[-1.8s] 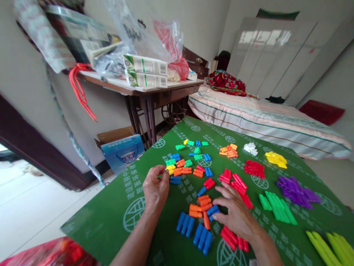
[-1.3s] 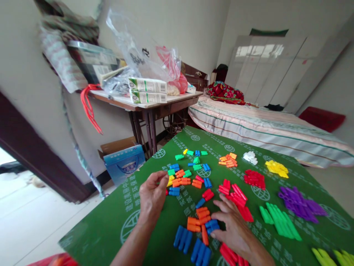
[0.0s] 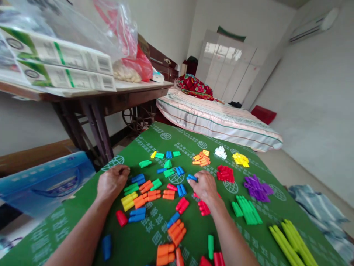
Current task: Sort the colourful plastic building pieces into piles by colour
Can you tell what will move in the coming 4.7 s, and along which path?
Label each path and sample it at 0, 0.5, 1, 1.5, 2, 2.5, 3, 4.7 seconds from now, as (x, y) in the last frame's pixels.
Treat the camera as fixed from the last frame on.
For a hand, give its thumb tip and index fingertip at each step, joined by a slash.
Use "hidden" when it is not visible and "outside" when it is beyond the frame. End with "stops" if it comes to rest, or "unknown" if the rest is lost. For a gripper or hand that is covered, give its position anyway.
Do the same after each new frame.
green building piece: (168, 164) (168, 164) (168, 164) (164, 165) (171, 160) (229, 180) (249, 214) hidden
left hand: (129, 170)/(129, 171) (128, 170)/(130, 173) (128, 171)/(130, 174) (129, 169)/(129, 170) (129, 169)/(129, 171) (131, 167)/(129, 167) (132, 167)/(129, 166) (173, 167)/(168, 166)
right hand: (190, 180)/(194, 182) (189, 177)/(194, 179) (166, 167)/(168, 165) (168, 166)/(166, 164) (176, 161)/(172, 158) (234, 181)/(229, 175) (259, 216)/(251, 208) (299, 240)/(298, 235)

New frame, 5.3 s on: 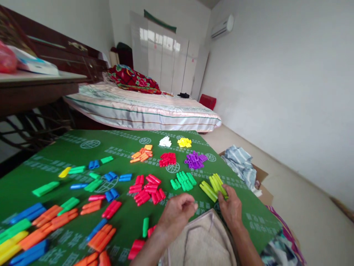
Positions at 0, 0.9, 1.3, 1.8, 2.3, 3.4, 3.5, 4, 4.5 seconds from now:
bunch of lime green pieces: (219, 188) (197, 210) (197, 209) (196, 206) (195, 206) (195, 211) (195, 210) (194, 212) (197, 204)
left hand: (198, 203)/(197, 205) (197, 193)/(193, 194) (198, 194)/(196, 194) (200, 195)/(198, 194) (198, 194)/(197, 195) (193, 197)/(192, 199) (193, 197)/(192, 199) (187, 192)/(187, 196) (190, 194)/(194, 195)
right hand: (221, 194)/(220, 187) (206, 228)/(197, 209) (198, 222)/(194, 201) (194, 213)/(193, 205) (193, 214)/(191, 201) (191, 216)/(191, 204) (191, 216)/(191, 206) (192, 220)/(193, 206) (192, 208)/(193, 195)

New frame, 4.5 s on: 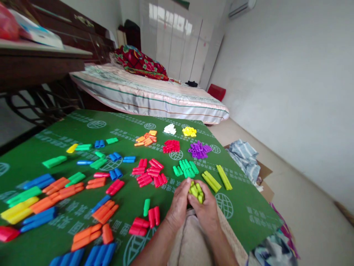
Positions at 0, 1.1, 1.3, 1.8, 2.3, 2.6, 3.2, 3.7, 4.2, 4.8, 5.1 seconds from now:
bunch of lime green pieces: (196, 191) (217, 171) (215, 176) stops
green building piece: (99, 163) (99, 163) (99, 163) (99, 163) (99, 163) (99, 163) hidden hidden (83, 173) (154, 171) (178, 180)
left hand: (190, 181)/(194, 183) (200, 189)/(202, 187) (200, 189)/(202, 188) (199, 194)/(203, 194) (172, 213)/(176, 217) (33, 215)/(40, 222) outside outside outside outside outside
right hand: (192, 195)/(194, 182) (214, 172)/(218, 167) (220, 167)/(223, 165) (220, 166)/(218, 171) unknown

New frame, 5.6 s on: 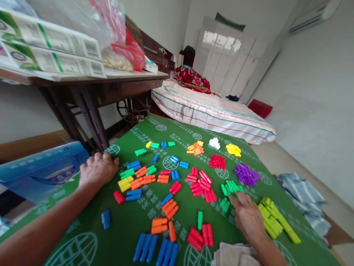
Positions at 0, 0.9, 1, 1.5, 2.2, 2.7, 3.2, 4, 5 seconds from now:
green building piece: (171, 143) (171, 143) (171, 143) (168, 147) (211, 167) (221, 179) hidden hidden hidden
green building piece: (155, 145) (155, 145) (155, 145) (155, 145) (155, 145) (155, 145) (155, 145) (209, 166) hidden
left hand: (119, 158)/(109, 158) (115, 161)/(108, 161) (114, 162)/(108, 161) (113, 162)/(108, 162) (117, 159)/(109, 160) stops
right hand: (240, 206)/(229, 197) (196, 186)/(192, 184) (184, 173)/(180, 171) (173, 149)/(167, 145) (213, 170)/(207, 166) (223, 180)/(217, 178) (159, 150)/(158, 147) (208, 170)/(208, 167) (204, 173)/(202, 168)

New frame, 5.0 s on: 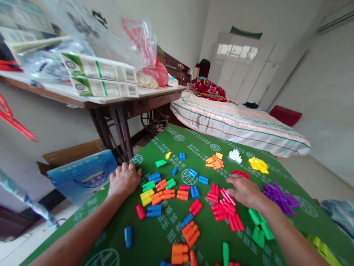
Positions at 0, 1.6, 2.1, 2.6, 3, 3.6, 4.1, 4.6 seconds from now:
green building piece: (160, 163) (205, 174) (251, 200) (251, 200) hidden hidden hidden hidden
green building piece: (170, 184) (170, 184) (170, 184) (170, 184) (170, 184) (175, 186) (189, 220) (269, 220)
orange double piece: (161, 185) (161, 185) (161, 185) (161, 185) (161, 185) (169, 182) (178, 210) (185, 218)
left hand: (141, 168)/(134, 168) (142, 166)/(135, 167) (143, 165)/(135, 166) (142, 167)/(134, 167) (142, 169)/(134, 168) (140, 169)/(134, 167) (185, 223)/(183, 208) (190, 229)/(188, 222)
right hand: (228, 190)/(225, 183) (207, 182)/(203, 169) (257, 194)/(260, 198) (252, 190)/(259, 194) (196, 187)/(194, 186) (180, 190)/(180, 188) (187, 230)/(186, 221) (266, 226)/(265, 228)

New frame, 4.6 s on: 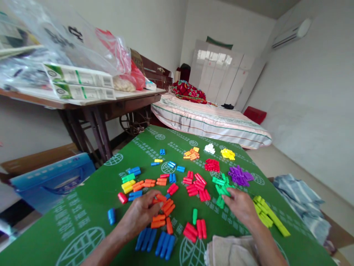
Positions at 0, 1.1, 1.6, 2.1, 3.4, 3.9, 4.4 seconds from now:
green building piece: (128, 177) (128, 177) (129, 180) hidden (165, 232) (180, 235) (235, 191)
orange double piece: (160, 199) (188, 200) stops
left hand: (163, 202)/(162, 201) (159, 198)/(159, 194) (129, 183)/(125, 183) (137, 180)/(136, 177) (169, 231)/(168, 225) (183, 232)/(177, 222) (168, 239)/(166, 231)
right hand: (223, 195)/(224, 198) (227, 182)/(228, 189) unknown

